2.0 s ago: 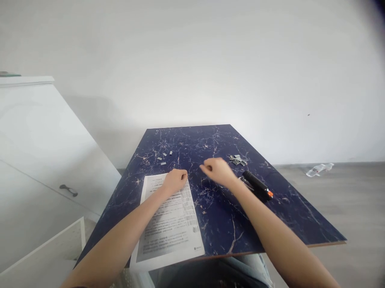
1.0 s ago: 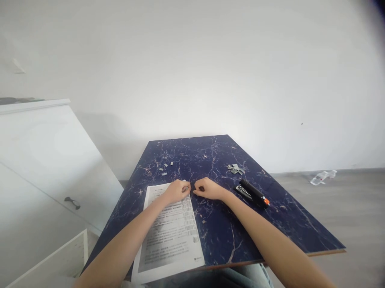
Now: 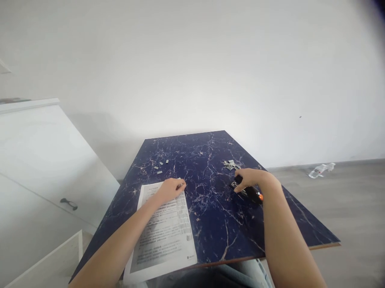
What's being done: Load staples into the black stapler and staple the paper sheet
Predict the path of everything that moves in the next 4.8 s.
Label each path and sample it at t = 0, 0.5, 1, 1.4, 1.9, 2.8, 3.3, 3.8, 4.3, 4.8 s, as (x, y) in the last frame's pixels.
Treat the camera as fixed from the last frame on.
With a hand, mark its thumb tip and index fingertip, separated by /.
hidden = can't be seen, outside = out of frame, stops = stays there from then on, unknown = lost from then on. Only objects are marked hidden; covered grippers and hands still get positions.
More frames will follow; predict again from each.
black stapler with orange button: (247, 190) (223, 180) (201, 177) (202, 172) (203, 176) (201, 175) (197, 176) (200, 174) (199, 177) (198, 178)
left hand: (185, 185)/(185, 189) (156, 166)/(158, 171) (160, 173)/(163, 172) (160, 173)/(163, 173) (169, 170)/(168, 170) (175, 175)/(177, 172) (185, 182)/(182, 177) (182, 179)/(181, 178) (177, 174)/(180, 168) (183, 182)/(186, 179)
right hand: (235, 188)/(237, 179) (216, 176)/(217, 174) (196, 178)/(193, 170) (198, 171)/(197, 164) (208, 168)/(205, 169) (199, 175)/(201, 170) (194, 178)/(194, 173) (197, 177)/(198, 172) (197, 179)/(198, 175) (196, 181)/(196, 176)

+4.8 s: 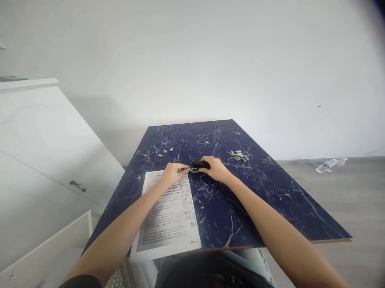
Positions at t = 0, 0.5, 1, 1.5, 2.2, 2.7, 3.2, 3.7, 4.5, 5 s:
black stapler with orange button: (203, 166) (203, 166) (204, 167) (205, 165) (206, 165) (206, 165) (206, 165) (205, 166) (239, 172) (272, 187)
left hand: (188, 170)/(190, 168) (188, 172)/(189, 169) (187, 172)/(189, 167) (187, 172)/(186, 166) (189, 170)/(188, 168) (191, 173)/(190, 168) (193, 175)/(188, 170) (187, 166)/(185, 170) (188, 172)/(187, 174) (187, 172)/(186, 175)
right hand: (201, 169)/(201, 165) (201, 169)/(201, 165) (201, 169)/(202, 165) (203, 169)/(204, 164) (217, 147)/(212, 157) (218, 147)/(209, 158) (217, 149)/(210, 157) (201, 171)/(201, 162) (237, 174)/(237, 168) (265, 188)/(270, 184)

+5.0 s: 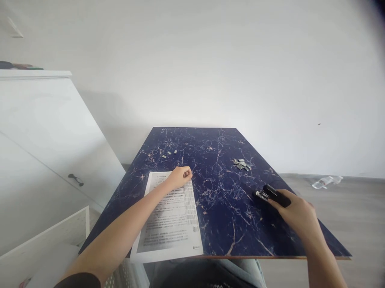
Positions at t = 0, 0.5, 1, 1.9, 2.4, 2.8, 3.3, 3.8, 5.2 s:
black stapler with orange button: (275, 198) (278, 200) (278, 200) (278, 200) (278, 200) (278, 200) (278, 200) (278, 200) (232, 178)
printed paper sheets: (169, 213) (169, 213) (186, 192) (199, 185) (200, 184) (200, 186) (204, 167) (199, 161) (193, 157)
left hand: (192, 176)/(191, 178) (186, 168)/(185, 171) (187, 169)/(189, 168) (195, 180)/(198, 172) (195, 180)/(198, 172) (195, 180)/(198, 172) (191, 166)/(187, 161) (190, 167)/(190, 164) (185, 164)/(184, 159)
right hand: (268, 198)/(273, 194) (235, 196)/(233, 187) (205, 204)/(197, 195) (211, 172)/(211, 175) (214, 173)/(217, 168) (215, 174)/(219, 165) (223, 165)/(224, 159) (232, 163)/(231, 155) (231, 170)/(225, 177)

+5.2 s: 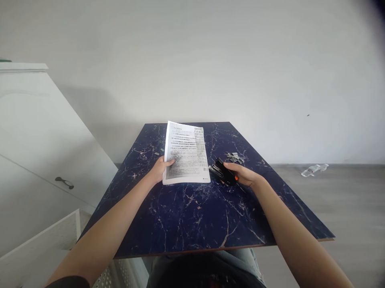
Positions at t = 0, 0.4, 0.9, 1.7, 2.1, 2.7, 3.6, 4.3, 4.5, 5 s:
black stapler with orange button: (224, 173) (225, 179) (225, 183) (224, 184) (224, 184) (224, 184) (220, 187) (223, 187) (228, 186) (253, 187)
printed paper sheets: (186, 154) (188, 157) (189, 159) (193, 161) (193, 161) (194, 162) (192, 163) (190, 160) stops
left hand: (177, 160)/(177, 156) (178, 163)/(180, 159) (180, 165)/(181, 161) (183, 166)/(185, 161) (183, 166)/(185, 162) (184, 167)/(185, 162) (182, 167)/(184, 162) stops
right hand: (224, 164)/(218, 171) (221, 171)/(219, 183) (220, 175)/(220, 189) (216, 177)/(218, 192) (215, 177)/(217, 190) (215, 178)/(218, 191) (210, 186)/(212, 193) (214, 183)/(212, 189) (222, 177)/(221, 187) (246, 186)/(247, 184)

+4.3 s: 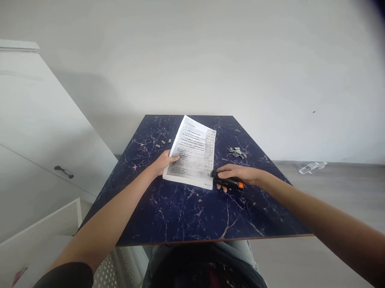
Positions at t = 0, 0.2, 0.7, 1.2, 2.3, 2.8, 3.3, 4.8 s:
black stapler with orange button: (227, 181) (232, 180) (256, 181) (265, 188) (258, 186) (258, 186) (258, 186) (255, 185)
printed paper sheets: (192, 153) (191, 153) (191, 152) (191, 152) (193, 151) (194, 159) (185, 188) (159, 203)
right hand: (217, 176)/(214, 183) (226, 171)/(223, 180) (248, 181)/(249, 179) (260, 187)/(265, 189) (229, 168)/(229, 165) (211, 169)/(213, 165) (207, 191)/(203, 183) (253, 192)/(257, 186)

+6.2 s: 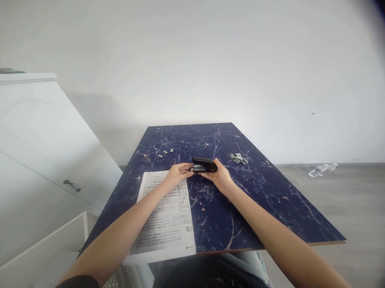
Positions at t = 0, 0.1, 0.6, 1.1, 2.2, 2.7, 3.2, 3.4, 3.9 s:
black stapler with orange button: (204, 166) (205, 166) (205, 167) (206, 166) (206, 160) (201, 165) (199, 168) (197, 171) (200, 166)
left hand: (195, 173)/(194, 165) (194, 172)/(193, 165) (193, 172)/(193, 166) (191, 170)/(191, 166) (177, 158)/(190, 161) (177, 160)/(187, 161) (177, 159)/(186, 161) (176, 159)/(184, 160) (180, 161)/(185, 161)
right hand: (214, 159)/(211, 163) (215, 160)/(212, 162) (215, 161)/(212, 163) (217, 160)/(215, 162) (211, 162)/(215, 158) (203, 174)/(208, 162) (201, 178)/(204, 167) (200, 181)/(203, 173) (202, 175)/(207, 165)

